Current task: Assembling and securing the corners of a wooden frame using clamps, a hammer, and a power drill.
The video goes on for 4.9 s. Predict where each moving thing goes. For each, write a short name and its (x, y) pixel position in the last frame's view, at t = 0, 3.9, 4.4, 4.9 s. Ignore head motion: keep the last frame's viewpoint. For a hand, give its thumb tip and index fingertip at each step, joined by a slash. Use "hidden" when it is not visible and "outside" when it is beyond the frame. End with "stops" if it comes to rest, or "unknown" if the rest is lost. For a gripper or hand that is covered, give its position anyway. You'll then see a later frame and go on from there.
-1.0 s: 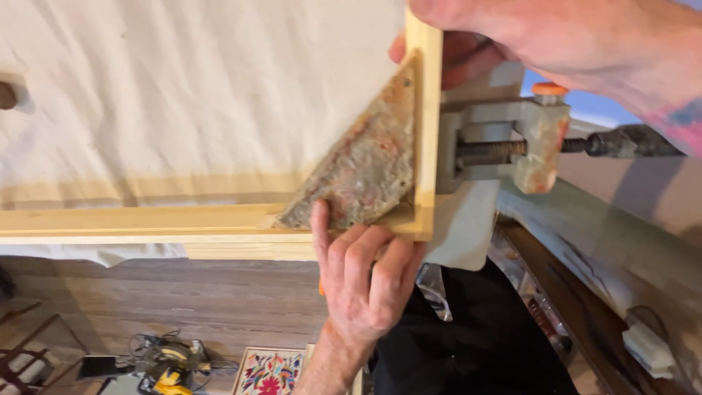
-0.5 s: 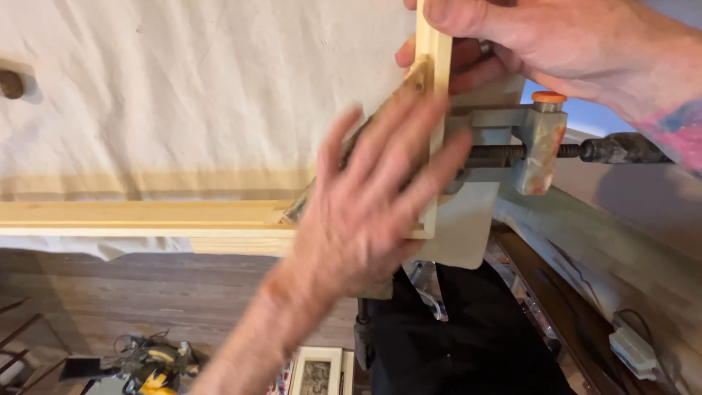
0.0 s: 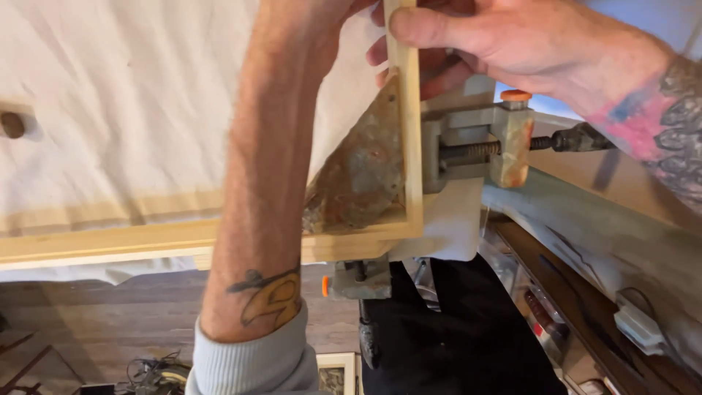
light wooden frame: (414, 227) (442, 198) (486, 230) (462, 248)
black clamp screw handle: (581, 138) hidden (672, 151) (659, 142)
left hand: outside (343, 123)/(338, 109) (457, 33)/(437, 18) (397, 148)/(384, 125)

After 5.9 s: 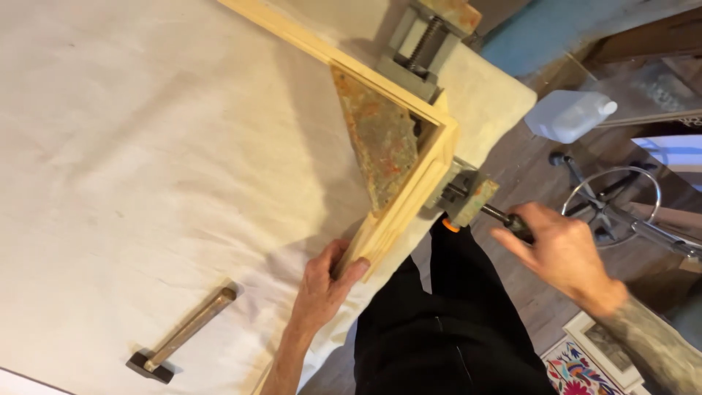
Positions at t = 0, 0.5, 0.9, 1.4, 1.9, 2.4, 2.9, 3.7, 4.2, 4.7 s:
light wooden frame: (450, 126) (455, 129) (447, 131) (439, 129) (437, 129) (435, 128) (440, 126) (425, 122) (426, 122) (435, 139)
black clamp screw handle: (524, 230) (541, 236) (536, 231) stops
left hand: (364, 260)/(354, 250) (365, 263)/(356, 252) (358, 261)/(350, 248) (354, 252)/(344, 242) (354, 250)/(344, 240) (354, 250)/(346, 240) (353, 252)/(347, 246) (344, 260)/(341, 248) (342, 262)/(338, 248) (347, 276)/(342, 258)
right hand: (499, 229)/(521, 217) (546, 240)/(534, 237) (481, 218)/(512, 176) (396, 174)/(434, 119) (397, 168)/(438, 110) (396, 166)/(437, 104) (398, 161)/(438, 97) (435, 131)/(464, 76) (439, 128)/(475, 70) (439, 113)/(457, 75)

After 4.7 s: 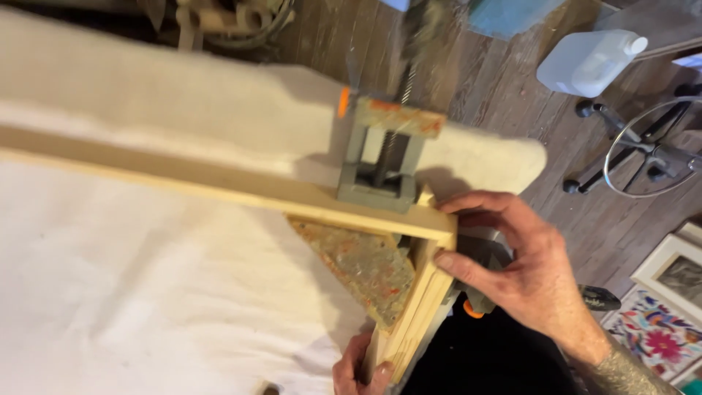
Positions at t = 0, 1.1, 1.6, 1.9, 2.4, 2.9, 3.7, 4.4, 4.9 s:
light wooden frame: (448, 232) (443, 217) (404, 213) (392, 227) (420, 222) (434, 219) (453, 215) (449, 206) (457, 202)
black clamp screw handle: (597, 297) (597, 297) (597, 297) (597, 297) (566, 293) (572, 290) (585, 290) (558, 282) (561, 274)
left hand: (387, 365)/(379, 336) (385, 352)/(370, 328) (369, 348)/(363, 321) (368, 350)/(362, 323) (378, 353)/(367, 321) (384, 353)/(372, 326) (393, 353)/(379, 325) (388, 348)/(375, 326) (395, 348)/(379, 324)
right hand: (443, 262)/(455, 207) (434, 260)/(461, 203) (549, 266)/(577, 227) (560, 307)/(563, 261) (558, 269)/(546, 286) (571, 283)/(559, 278) (581, 286)/(568, 269) (542, 293)/(547, 265) (531, 284)/(533, 268)

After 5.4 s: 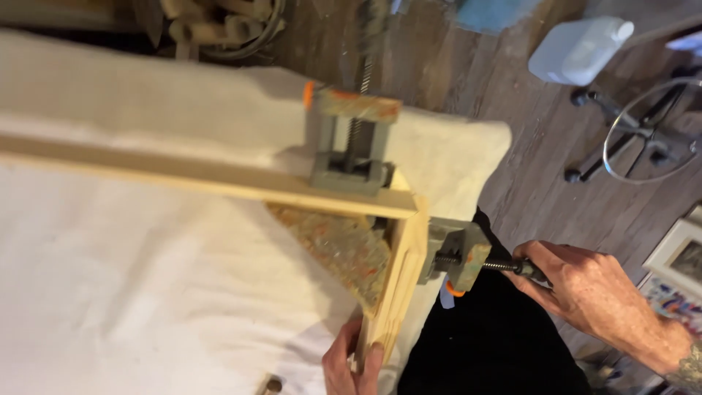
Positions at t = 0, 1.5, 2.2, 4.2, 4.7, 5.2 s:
light wooden frame: (412, 210) (279, 355) stops
black clamp screw handle: (535, 274) (553, 266) (529, 342) hidden hidden hidden
left hand: (378, 343)/(366, 321) (432, 252)/(363, 204) (501, 373)/(470, 356) unknown
right hand: (514, 280)/(527, 256) (523, 276)/(541, 265) (554, 218)/(559, 185) unknown

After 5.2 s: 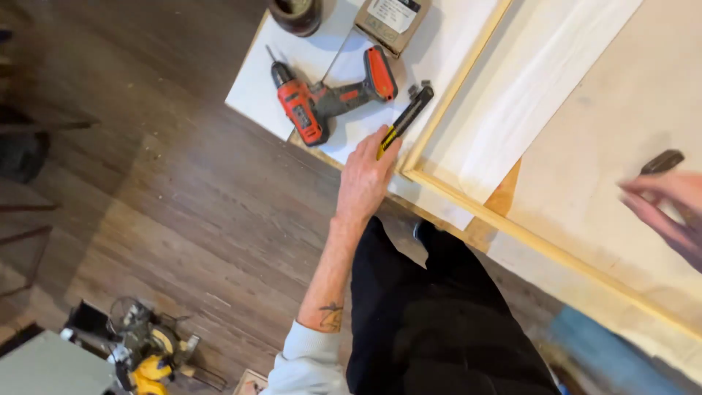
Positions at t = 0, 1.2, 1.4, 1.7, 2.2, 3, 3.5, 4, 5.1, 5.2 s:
yellow and black utility knife: (404, 122) (347, 38) (343, 21) outside stops
small metal V-nail: hidden (419, 66) (419, 66) (422, 68) (411, 88) (386, 132) (380, 145) (378, 154) (390, 165) (395, 162)
left hand: (389, 163)/(395, 140) (353, 166)/(359, 147) (354, 169)/(357, 150) (353, 168)/(357, 150) (360, 151)/(358, 136) (376, 141)/(373, 123) (370, 149)/(374, 138) (370, 161)/(371, 132) (369, 169)/(380, 156) (369, 166)/(379, 153)
right hand: (624, 197)/(624, 183) (436, 65)/(435, 54) (436, 54)/(433, 40) (422, 72)/(425, 66) (424, 60)/(425, 56) (396, 137)/(393, 115) (386, 147)/(383, 123) (383, 155)/(375, 132) (391, 170)/(399, 154) (393, 163)/(405, 152)

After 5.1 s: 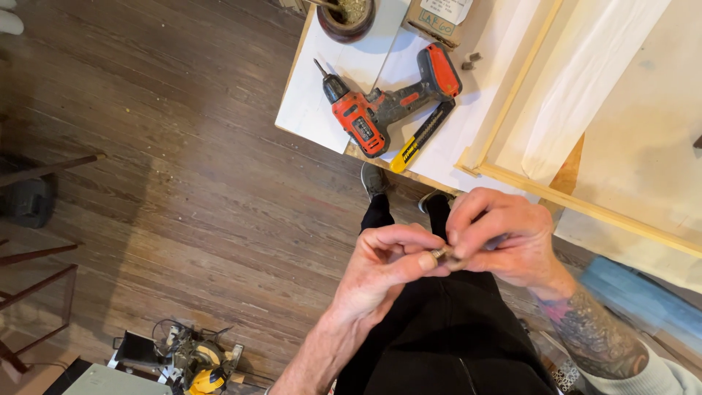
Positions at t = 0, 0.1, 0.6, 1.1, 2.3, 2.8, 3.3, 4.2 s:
small metal V-nail: (452, 257) (457, 253) (469, 223) (492, 214) (457, 244) (449, 254) (448, 262) (446, 243)
small metal V-nail: (438, 255) (440, 251) (434, 153) hidden (405, 6) stops
left hand: (429, 259)/(435, 242) (427, 256)/(434, 239) (422, 163)/(420, 147) (400, 100)/(402, 102) (447, 253)/(444, 249) (412, 253)/(408, 255) (433, 264)/(425, 265) (413, 265)/(408, 266)
right hand: (457, 266)/(463, 250) (459, 259)/(468, 246) (480, 227)/(472, 215) (502, 216)/(501, 209) (464, 243)/(478, 234) (465, 260)/(468, 247) (461, 260)/(465, 247) (457, 252)/(461, 236)

